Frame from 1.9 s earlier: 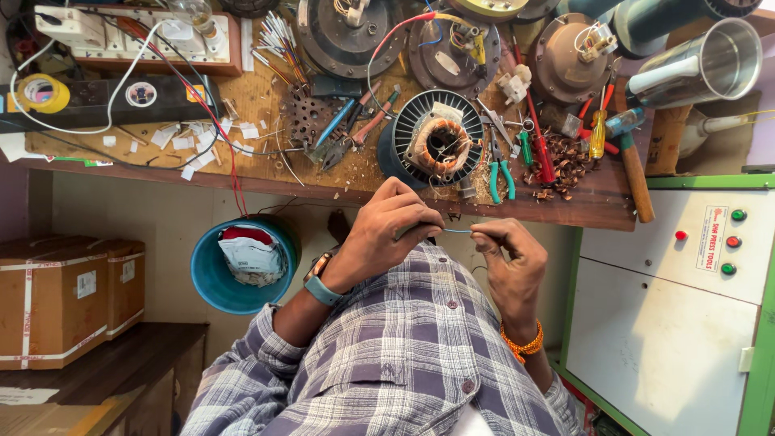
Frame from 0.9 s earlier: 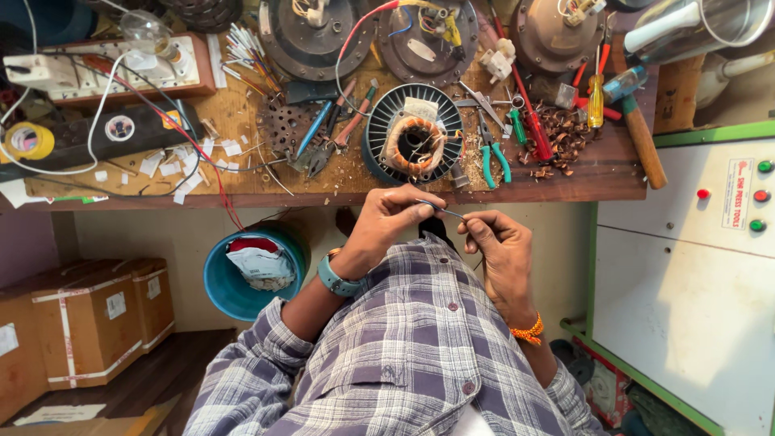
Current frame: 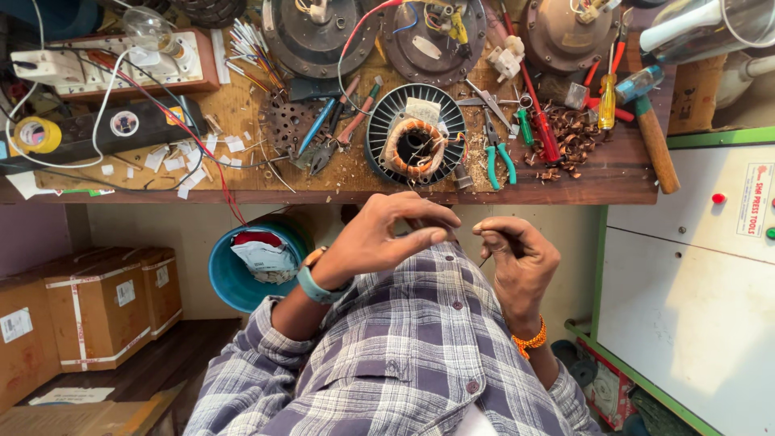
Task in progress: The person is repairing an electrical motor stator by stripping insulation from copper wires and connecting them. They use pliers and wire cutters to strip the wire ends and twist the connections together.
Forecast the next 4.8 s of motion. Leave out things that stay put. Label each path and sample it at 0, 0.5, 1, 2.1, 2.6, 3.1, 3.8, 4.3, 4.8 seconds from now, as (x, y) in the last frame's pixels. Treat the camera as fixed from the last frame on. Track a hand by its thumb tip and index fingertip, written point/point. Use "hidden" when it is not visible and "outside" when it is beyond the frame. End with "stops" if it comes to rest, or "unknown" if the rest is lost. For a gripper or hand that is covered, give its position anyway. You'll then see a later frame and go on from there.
short thin blue wire: (460, 236) (457, 229) (459, 232) (470, 230) (456, 196) (460, 194) stops
left hand: (444, 240)/(455, 222) (428, 235)/(435, 211) (446, 245)/(448, 230) (462, 237)/(461, 219) (438, 194)/(434, 184) (454, 192)/(450, 179) (454, 196)/(452, 185) stops
right hand: (488, 228)/(485, 225) (489, 227)/(488, 225) (481, 227)/(484, 224) (476, 228)/(480, 223) (469, 195)/(475, 172) (468, 194)/(472, 184) (469, 183)/(473, 179) stops

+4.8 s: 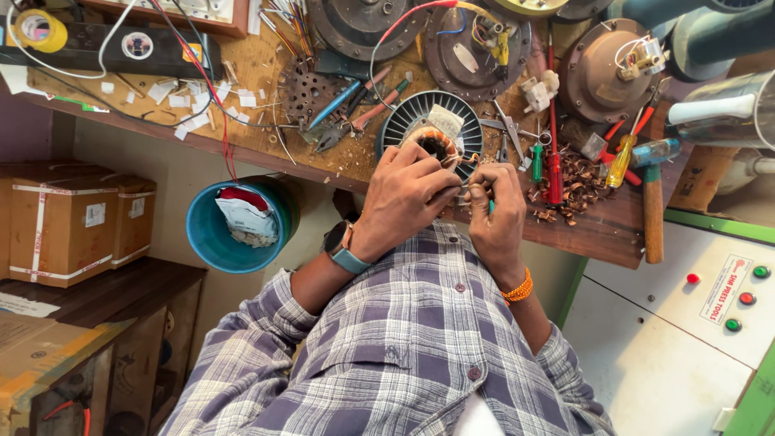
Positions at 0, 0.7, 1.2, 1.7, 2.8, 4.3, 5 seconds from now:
right hand: (473, 181)/(476, 181) (473, 181)/(476, 181) (481, 177)/(463, 182) (468, 176)/(463, 178) (464, 183)/(464, 174) (472, 172)/(457, 172) (466, 175)/(457, 176)

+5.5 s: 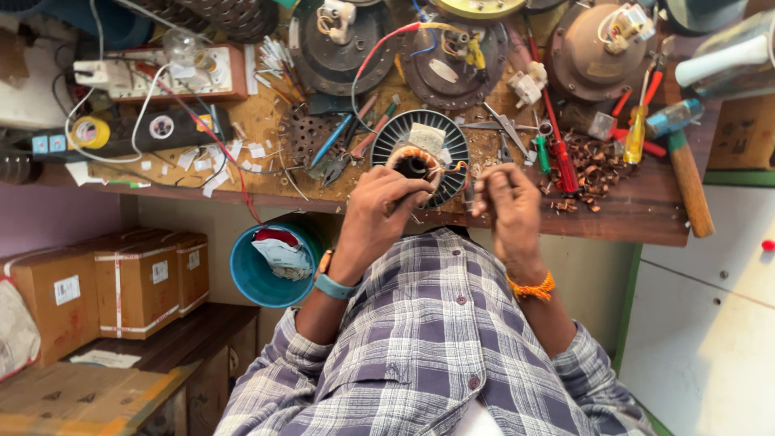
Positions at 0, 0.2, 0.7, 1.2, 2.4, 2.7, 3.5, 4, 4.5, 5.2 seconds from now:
teal-handled pliers: (505, 159) (505, 159) (503, 175) (511, 184) (480, 236) (478, 241) (551, 226) (553, 224) (544, 242) (540, 249)
left hand: (426, 195)/(429, 185) (366, 186)/(365, 151) (360, 187)/(368, 173) (400, 194)/(406, 178) (466, 229)/(462, 221) (463, 231)/(468, 216) (426, 415)/(463, 414) (429, 410)/(455, 414) (452, 412)/(472, 418) (449, 405)/(465, 405)
right hand: (496, 174)/(485, 178) (549, 160)/(536, 167) (496, 199)/(520, 170) (509, 189)/(505, 173) (467, 251)/(482, 206) (461, 252)/(472, 222) (547, 215)/(556, 199) (551, 214)/(562, 198) (547, 225)/(558, 207) (556, 227)/(567, 214)

